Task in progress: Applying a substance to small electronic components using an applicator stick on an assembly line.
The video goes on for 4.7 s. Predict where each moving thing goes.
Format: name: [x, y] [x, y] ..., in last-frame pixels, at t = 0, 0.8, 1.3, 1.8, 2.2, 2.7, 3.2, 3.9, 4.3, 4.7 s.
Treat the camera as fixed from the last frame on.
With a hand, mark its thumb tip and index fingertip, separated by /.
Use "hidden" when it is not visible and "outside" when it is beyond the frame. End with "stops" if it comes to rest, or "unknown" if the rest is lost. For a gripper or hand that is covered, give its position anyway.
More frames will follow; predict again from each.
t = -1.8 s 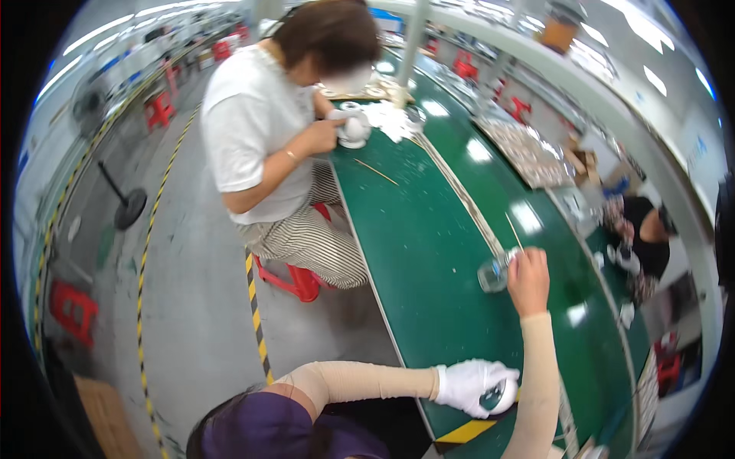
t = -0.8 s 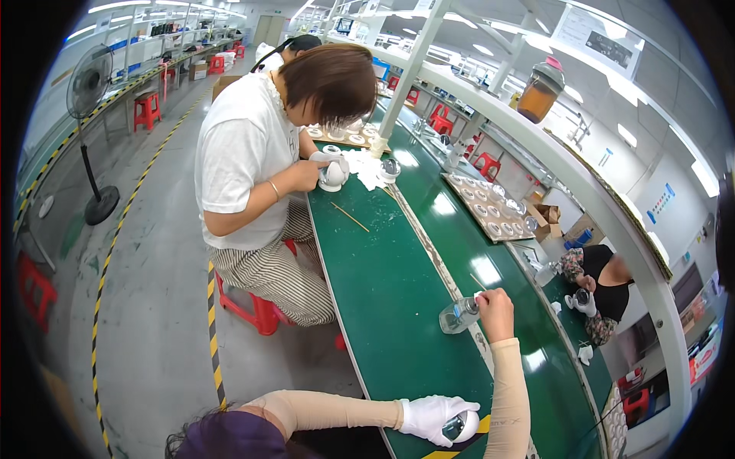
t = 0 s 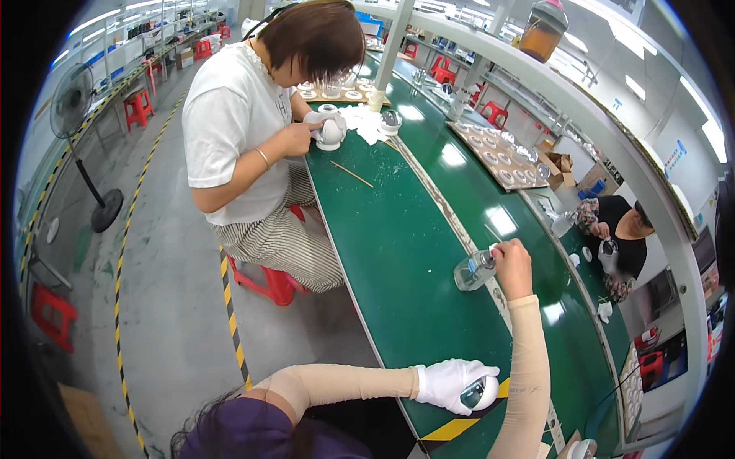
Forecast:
thin wooden applicator stick: [501, 241] [505, 383] [496, 378] [492, 383] [499, 387] [501, 389] [501, 373] [504, 376] stops
small white wipe: [494, 249] [489, 404] [477, 399] [471, 403] stops
right hand: [494, 251]/[496, 251] [487, 410]/[494, 406] [470, 402]/[483, 398] [468, 405]/[477, 403] [470, 408]/[478, 406] [470, 405]/[479, 405] [472, 394]/[479, 393] stops

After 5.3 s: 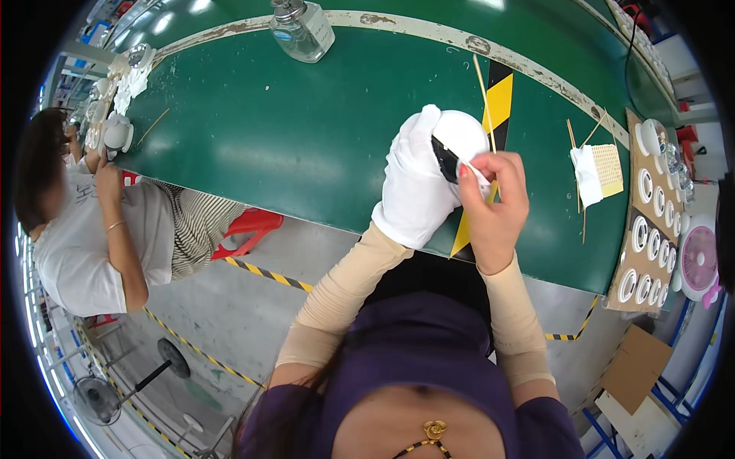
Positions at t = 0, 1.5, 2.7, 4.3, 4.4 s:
thin wooden applicator stick: [488, 115] [458, 133] [522, 240] [516, 237] [516, 243]
right hand: [461, 173]/[472, 164] [496, 178]/[498, 170] [473, 185]/[482, 184] [486, 183]/[494, 203] [484, 184]/[494, 205]

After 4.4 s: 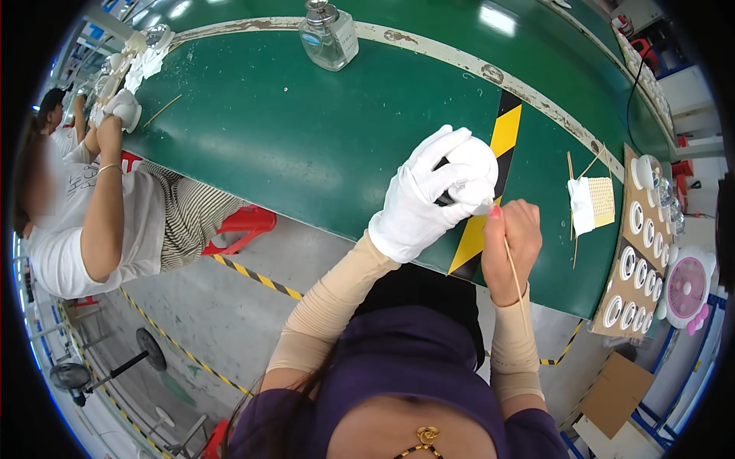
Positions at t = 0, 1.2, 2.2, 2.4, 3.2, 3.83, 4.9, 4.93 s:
thin wooden applicator stick: [513, 265] [541, 237] [504, 207] [515, 204] [521, 259] [512, 243] [499, 259] [499, 259]
small white wipe: [477, 195] [463, 193] [462, 195] [461, 201] [460, 203] [460, 197] [467, 197] [467, 197]
left hand: [474, 198]/[475, 171] [468, 199]/[479, 191] [472, 199]/[477, 178] [475, 201]/[468, 142] [474, 204]/[465, 137] [478, 204]/[467, 136] [477, 197]/[467, 143] [478, 196]/[467, 143]
right hand: [488, 207]/[495, 227] [563, 247]/[577, 216] [500, 222]/[493, 206] [512, 224]/[503, 203] [520, 264]/[504, 240] [492, 224]/[504, 214] [482, 225]/[490, 223] [483, 227]/[491, 224]

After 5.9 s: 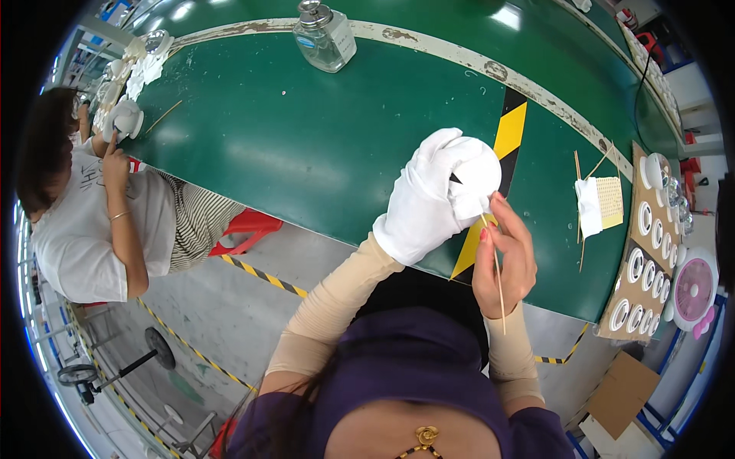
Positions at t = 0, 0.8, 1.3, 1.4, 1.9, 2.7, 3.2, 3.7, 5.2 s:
glass globe with white base: [473, 170] [473, 170] [475, 172] [474, 167] [467, 169] [458, 160] [406, 151] [446, 168] [462, 169]
thin wooden applicator stick: [496, 270] [492, 263] [492, 261] [495, 260] [477, 257] [491, 256] [446, 234] [483, 251] [493, 254]
small white wipe: [470, 203] [466, 197] [468, 192] [472, 190] [466, 186] [462, 187] [454, 191] [447, 195] [449, 195]
left hand: [479, 202]/[470, 150] [476, 197]/[470, 142] [469, 199]/[483, 134] [459, 198]/[483, 136] [459, 214]/[483, 155] [469, 194]/[463, 130] [420, 182]/[407, 120] [454, 194]/[438, 132] [465, 199]/[451, 130]
right hand: [484, 229]/[490, 234] [476, 220]/[482, 221] [479, 219]/[485, 220] [483, 219]/[490, 222] [473, 207]/[481, 205] [476, 195]/[486, 197] [423, 188]/[436, 183] [459, 205]/[472, 202] [463, 210]/[472, 205]

